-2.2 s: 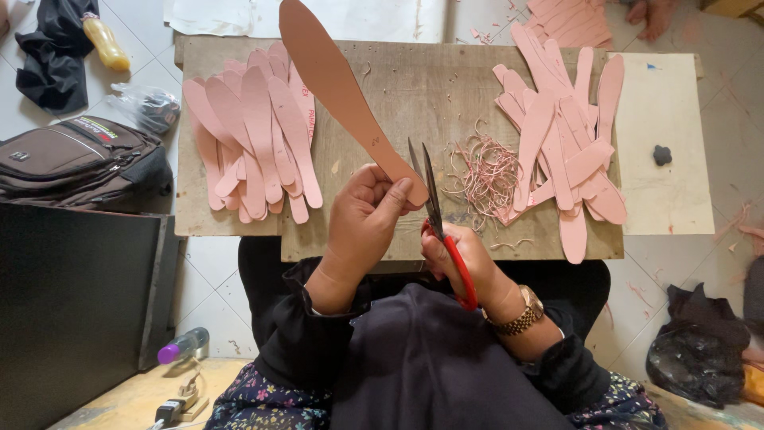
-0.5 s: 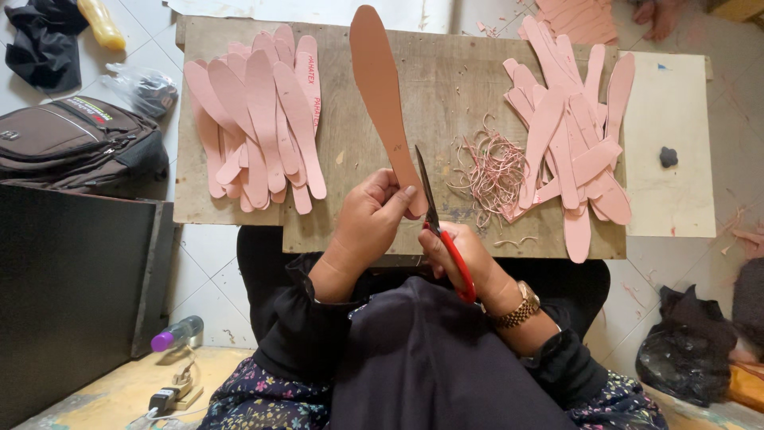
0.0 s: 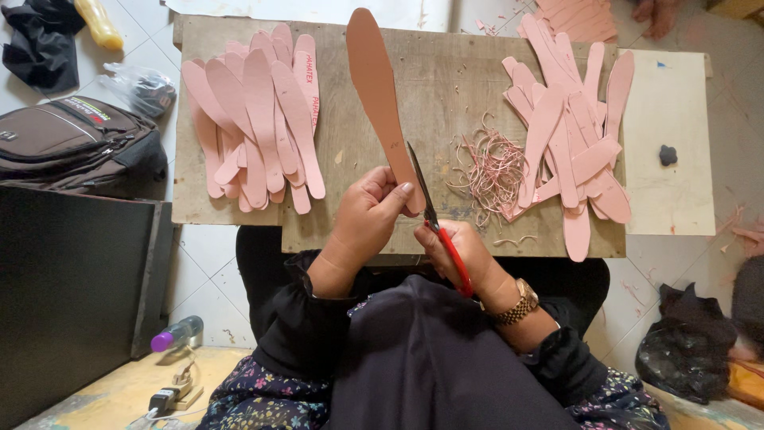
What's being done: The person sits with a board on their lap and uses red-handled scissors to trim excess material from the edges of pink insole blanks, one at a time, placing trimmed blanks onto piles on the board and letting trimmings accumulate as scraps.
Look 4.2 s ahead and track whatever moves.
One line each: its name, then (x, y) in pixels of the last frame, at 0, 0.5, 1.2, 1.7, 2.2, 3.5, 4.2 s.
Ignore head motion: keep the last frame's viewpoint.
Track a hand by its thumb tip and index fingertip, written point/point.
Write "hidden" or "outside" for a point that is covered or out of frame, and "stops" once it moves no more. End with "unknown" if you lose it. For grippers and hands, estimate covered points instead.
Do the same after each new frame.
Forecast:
red-handled scissors: (433, 222) (455, 209) (433, 230) (437, 223) (486, 203) (438, 226) (424, 229)
pink insole blank: (384, 117) (398, 122) (380, 183) (379, 176) (401, 201) (422, 230) (415, 240)
left hand: (411, 184)/(416, 184) (420, 198)/(424, 198) (356, 161)/(367, 161) (372, 166)/(382, 155) (420, 203)/(402, 155) (403, 187)/(405, 193) (393, 194)/(400, 194)
right hand: (418, 227)/(433, 251) (432, 221)/(431, 225) (418, 250)/(422, 249) (420, 238)/(421, 241) (452, 225)/(453, 224) (422, 248)/(417, 236) (410, 256)/(408, 249)

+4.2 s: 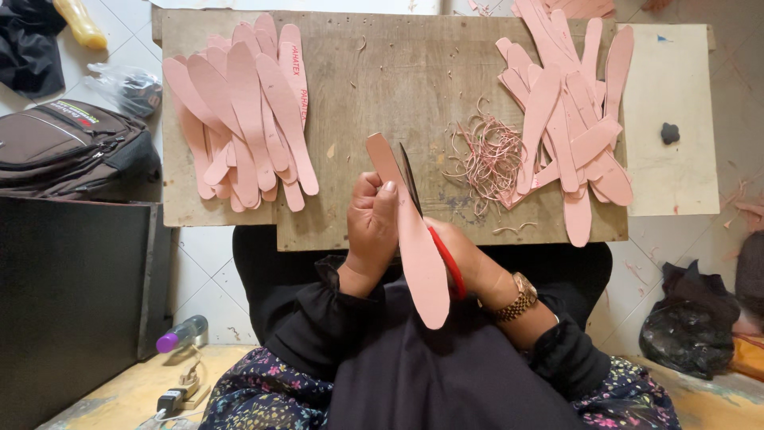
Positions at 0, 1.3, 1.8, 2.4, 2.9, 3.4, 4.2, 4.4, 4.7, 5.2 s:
red-handled scissors: (423, 220) (413, 209) (421, 206) (438, 200) (430, 211) (430, 211) (431, 209) (431, 210) (433, 210) (495, 176)
pink insole blank: (413, 232) (412, 231) (421, 232) (425, 218) (399, 208) (401, 181) (408, 183) (407, 183) (407, 183) (425, 233)
left hand: (389, 187)/(396, 186) (388, 187)/(393, 192) (397, 188)/(403, 195) (397, 184)/(404, 185) (381, 166)/(387, 158) (400, 183)/(406, 174) (411, 187)/(413, 179) (412, 186)/(414, 180) (411, 187)/(413, 181) (423, 246)/(421, 221)
right hand: (409, 248)/(407, 241) (409, 238)/(406, 245) (414, 226)/(407, 235) (427, 210)/(420, 214) (408, 233)/(418, 233) (414, 237)/(417, 229) (420, 225)/(421, 230) (421, 221)/(423, 235) (428, 220)/(432, 242) (492, 178)/(474, 199)

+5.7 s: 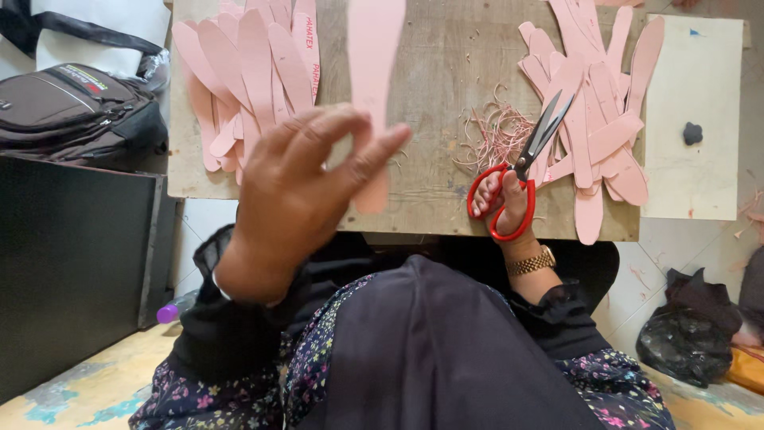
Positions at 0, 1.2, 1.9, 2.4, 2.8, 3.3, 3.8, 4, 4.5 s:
red-handled scissors: (521, 168) (519, 176) (526, 180) (529, 189) (543, 195) (533, 190) (531, 187) (533, 185) (522, 144)
pink insole blank: (372, 86) (275, 73) stops
pink insole blank: (546, 123) (546, 123) (546, 123) (546, 123) (553, 100) (614, 92) (584, 104) (565, 73) (448, 66)
clump of thin pink trimmings: (498, 141) (498, 141) (524, 130) (545, 140) (518, 144) stops
left hand: (358, 159)/(396, 127) (466, 182)/(433, 117) (513, 168)/(494, 92) (528, 123)/(527, 91) (549, 119)/(533, 102) (585, 110)/(579, 105) (568, 105)/(570, 92) (547, 89)/(549, 80) (433, 102)/(437, 90)
right hand: (517, 167)/(494, 186) (510, 175)/(489, 188) (524, 177)/(494, 189) (531, 184)/(496, 192) (537, 187)/(509, 173) (527, 176)/(500, 156) (519, 173)/(495, 183) (508, 171)/(496, 187) (470, 163)/(483, 163)

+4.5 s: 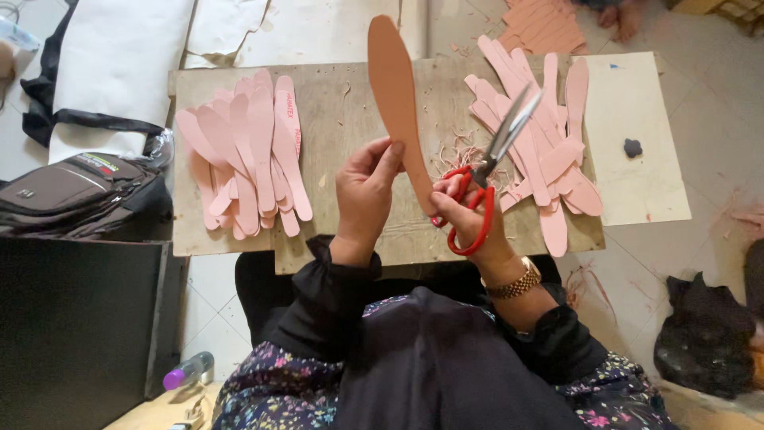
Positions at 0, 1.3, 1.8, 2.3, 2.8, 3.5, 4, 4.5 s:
red-handled scissors: (481, 174) (410, 238) (408, 238) (408, 237) (409, 236) (408, 234) (409, 233) (428, 224)
pink insole blank: (402, 119) (337, 124) (333, 125) (331, 125) (333, 129) (344, 138) (344, 144) (351, 169)
left hand: (398, 149)/(401, 138) (370, 195)/(362, 172) (368, 199)/(359, 175) (368, 201)/(359, 177) (367, 201)/(359, 177) (373, 208)/(365, 183) (373, 207)/(370, 191) (375, 213)/(381, 213)
right hand: (439, 196)/(451, 195) (394, 262)/(402, 259) (397, 254)/(400, 260) (398, 254)/(402, 264) (394, 252)/(413, 269) (393, 249)/(408, 266) (397, 248)/(412, 265) (407, 247)/(411, 248)

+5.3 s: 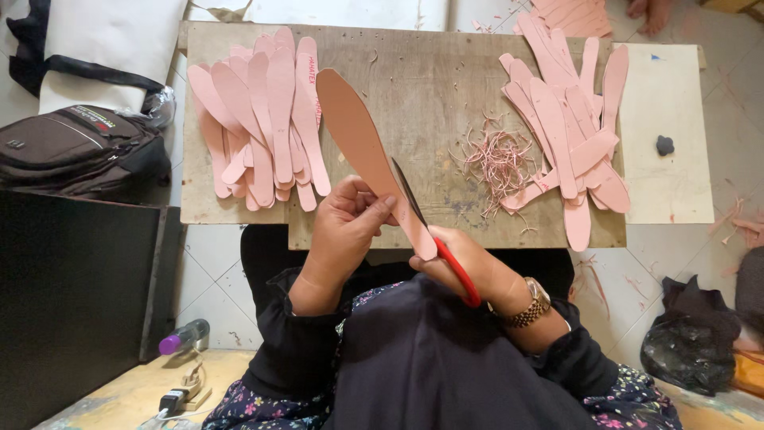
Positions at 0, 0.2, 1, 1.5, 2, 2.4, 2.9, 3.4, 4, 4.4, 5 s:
pink insole blank: (375, 165) (373, 167) (372, 167) (380, 176) (381, 176) (379, 192) (385, 196) (386, 195) (395, 204) (394, 205) (399, 217)
left hand: (388, 199)/(386, 192) (385, 198)/(383, 195) (385, 196)/(379, 194) (393, 203)/(395, 200) (393, 202)/(394, 200) (377, 192)/(382, 189) (386, 197)/(389, 197) (387, 197)/(391, 199) (393, 204)/(398, 205) (389, 202)/(391, 203) (387, 202)/(387, 202)
right hand: (414, 264)/(418, 255) (413, 264)/(421, 257) (408, 248)/(419, 260) (411, 254)/(414, 257) (412, 247)/(409, 254) (408, 263)/(412, 261) (409, 254)/(414, 262) stops

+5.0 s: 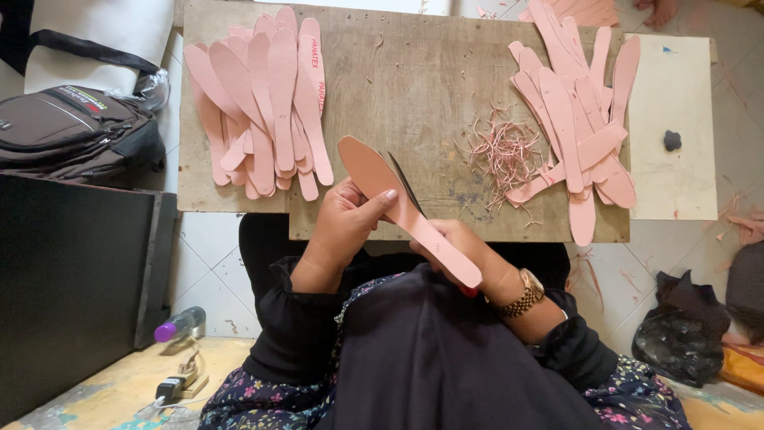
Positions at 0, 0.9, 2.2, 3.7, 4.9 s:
pink insole blank: (402, 208) (410, 217) (417, 225) (422, 234) (415, 235)
left hand: (391, 192)/(390, 192) (397, 199)/(397, 197) (394, 194)/(399, 197) (401, 198)/(406, 203) (390, 189)/(400, 196)
right hand: (414, 243)/(417, 249) (414, 241)/(418, 249) (411, 252)/(405, 241) stops

